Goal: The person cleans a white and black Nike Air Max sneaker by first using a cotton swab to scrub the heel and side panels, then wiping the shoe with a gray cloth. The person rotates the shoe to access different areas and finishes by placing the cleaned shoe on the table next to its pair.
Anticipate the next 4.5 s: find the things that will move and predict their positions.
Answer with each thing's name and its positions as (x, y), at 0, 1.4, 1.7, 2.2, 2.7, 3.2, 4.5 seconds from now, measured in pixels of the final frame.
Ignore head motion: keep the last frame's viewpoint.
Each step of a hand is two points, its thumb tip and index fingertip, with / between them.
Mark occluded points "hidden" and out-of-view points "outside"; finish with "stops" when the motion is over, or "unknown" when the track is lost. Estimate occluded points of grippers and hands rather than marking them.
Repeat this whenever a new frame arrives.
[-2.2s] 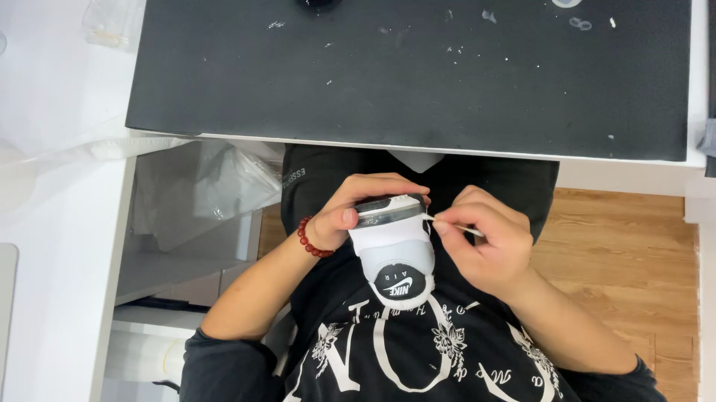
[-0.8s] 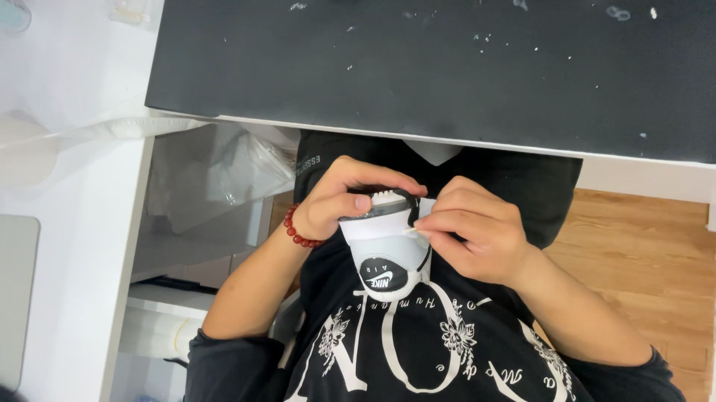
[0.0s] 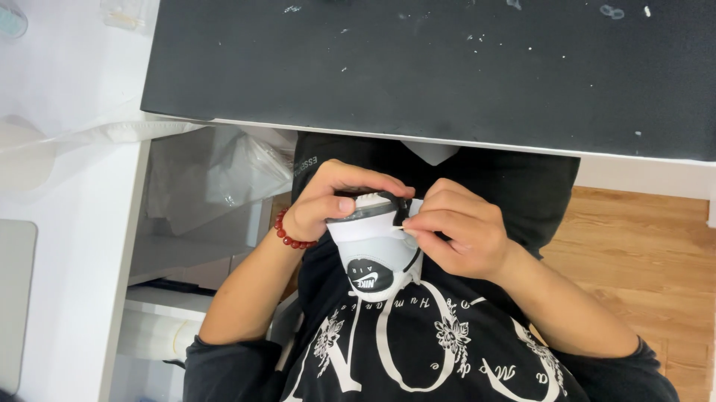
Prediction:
white and black Nike sneaker: (376, 243) (373, 245) (384, 267) (406, 282) (415, 288) stops
cotton swab: (405, 229) (401, 237) (418, 256) (410, 256) (425, 270) stops
left hand: (345, 206)/(397, 192) (334, 208)/(387, 191) (330, 226)/(393, 217) (339, 214)/(407, 213) (347, 220)/(417, 221) (345, 218)/(415, 221) (342, 214)/(405, 218)
right hand: (410, 226)/(411, 221) (406, 235)/(408, 234) (428, 252)/(426, 249) (425, 249)/(417, 243) (440, 266)/(433, 261) stops

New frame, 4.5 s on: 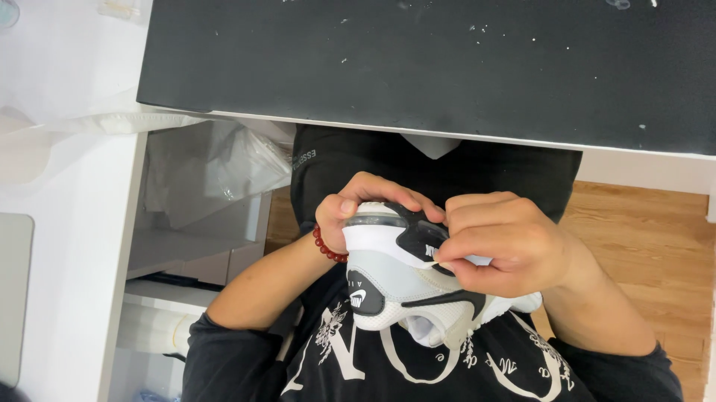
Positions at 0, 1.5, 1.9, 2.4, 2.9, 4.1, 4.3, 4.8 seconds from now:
cotton swab: (434, 262) (434, 255) (442, 260) (431, 252) (431, 249) (425, 248) (433, 255) (433, 253)
left hand: (346, 207)/(411, 210) (350, 203)/(416, 209) (350, 202)/(417, 206) (352, 198)/(418, 204) (354, 197)/(425, 202) (364, 205)/(435, 204) (359, 208)/(433, 206) (359, 206)/(430, 205)
right hand: (446, 257)/(443, 257) (443, 249)/(447, 250) (450, 256)/(454, 254) (438, 250)/(441, 248) (442, 248)/(440, 244) (436, 248)/(431, 241) (443, 257)/(441, 248) (441, 250)/(440, 248)

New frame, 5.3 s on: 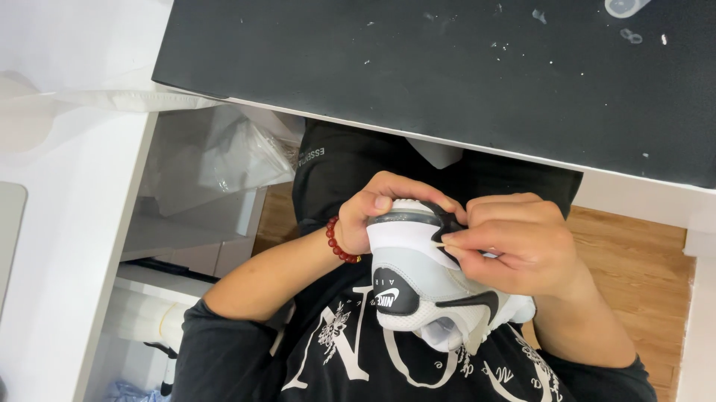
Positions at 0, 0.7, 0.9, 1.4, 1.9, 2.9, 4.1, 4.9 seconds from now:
white and black Nike sneaker: (434, 277) (430, 291) (430, 288) (437, 274) (437, 258) (445, 249) (464, 243) (479, 246)
cotton swab: (442, 245) (448, 261) (473, 247) (488, 282) (459, 284) (455, 280) (502, 241) (502, 260)
left hand: (381, 203)/(449, 209) (385, 218)/(450, 227) (380, 213)/(455, 217) (386, 279)/(423, 230) (395, 297)/(421, 235) (416, 275)/(433, 219) (448, 220)/(466, 194) (464, 233)/(487, 193)
right hand: (453, 243)/(453, 238) (453, 260)/(456, 253) (469, 242)/(474, 234) (465, 276)/(474, 267) (455, 280)/(463, 275) (452, 278)/(457, 275) (483, 230)/(487, 229) (496, 255)/(501, 255)

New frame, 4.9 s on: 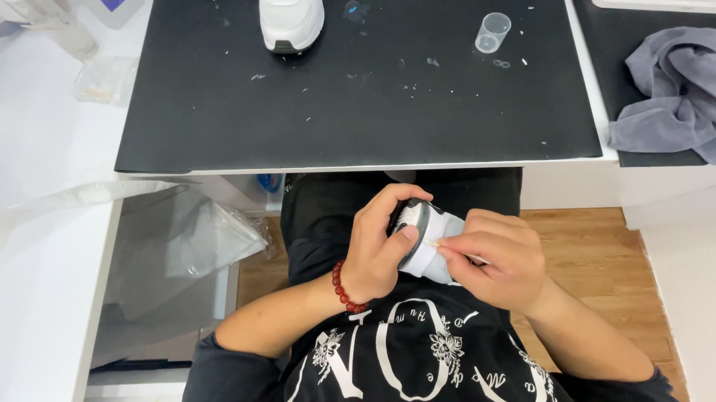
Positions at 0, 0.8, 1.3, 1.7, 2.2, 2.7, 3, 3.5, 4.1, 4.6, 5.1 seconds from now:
cotton swab: (450, 248) (436, 265) (436, 274) (459, 252) (463, 251) (461, 260) (459, 265) (450, 279) (441, 268) (441, 271) (454, 266)
left hand: (413, 233)/(423, 196) (407, 237)/(418, 204) (405, 242)/(417, 204) (406, 247)/(417, 206) (408, 252)/(416, 210) (408, 264)/(416, 218) (408, 274)/(415, 226) (406, 287)/(409, 235) stops
right hand: (445, 246)/(447, 243) (436, 261)/(435, 257) (435, 271)/(437, 267) (447, 246)/(455, 246) (449, 246)/(456, 245) (446, 253)/(452, 252) (448, 261)/(452, 259) (439, 274)/(445, 269) (439, 268)/(443, 261) (442, 272)/(443, 267) (447, 263)/(451, 259)

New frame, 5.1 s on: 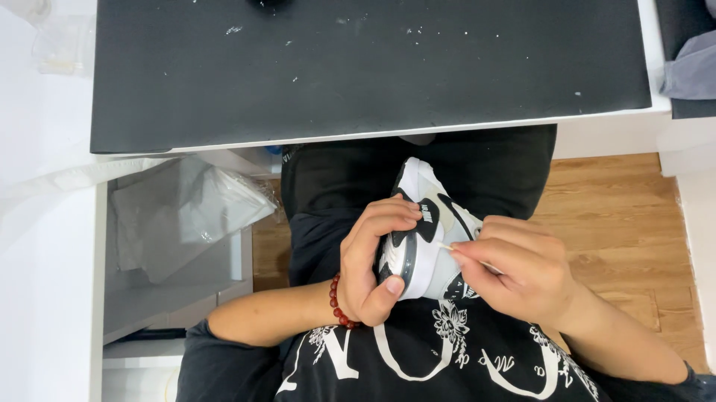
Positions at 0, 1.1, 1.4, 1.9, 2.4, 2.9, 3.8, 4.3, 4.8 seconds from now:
cotton swab: (461, 254) (471, 256) (471, 257) (460, 254) (457, 259) (448, 258) (447, 269) (451, 246) (445, 259)
right hand: (453, 250)/(458, 246) (454, 249)/(459, 250) (457, 252)/(462, 253) (444, 248)/(449, 245) (443, 252)/(448, 250) (436, 251)/(441, 250) (442, 263)/(446, 261) (443, 245)/(447, 241) (438, 255)/(441, 251)

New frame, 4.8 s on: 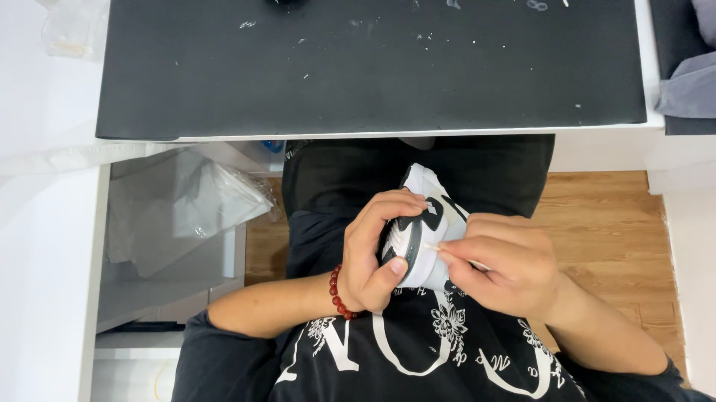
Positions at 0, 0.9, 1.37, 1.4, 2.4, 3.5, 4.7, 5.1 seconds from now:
white and black Nike sneaker: (426, 232) (443, 237) (432, 204) (430, 202) (431, 205) (431, 203) (451, 182) (455, 181)
cotton swab: (449, 254) (478, 219) (475, 197) (472, 200) (462, 206) (447, 210) (490, 148) (502, 147)
left hand: (404, 263)/(415, 210) (424, 220)/(435, 174) (415, 170)/(430, 149) (414, 169)/(429, 147) (413, 172)/(426, 151) (416, 173)/(428, 151) (433, 100)/(445, 101) (438, 150)/(454, 95)
right hand: (441, 249)/(446, 245) (461, 208)/(465, 202) (455, 191)/(459, 184) (454, 190)/(457, 184) (448, 196)/(447, 190) (445, 204)/(445, 200) (477, 149)/(475, 146) (484, 144)/(487, 140)

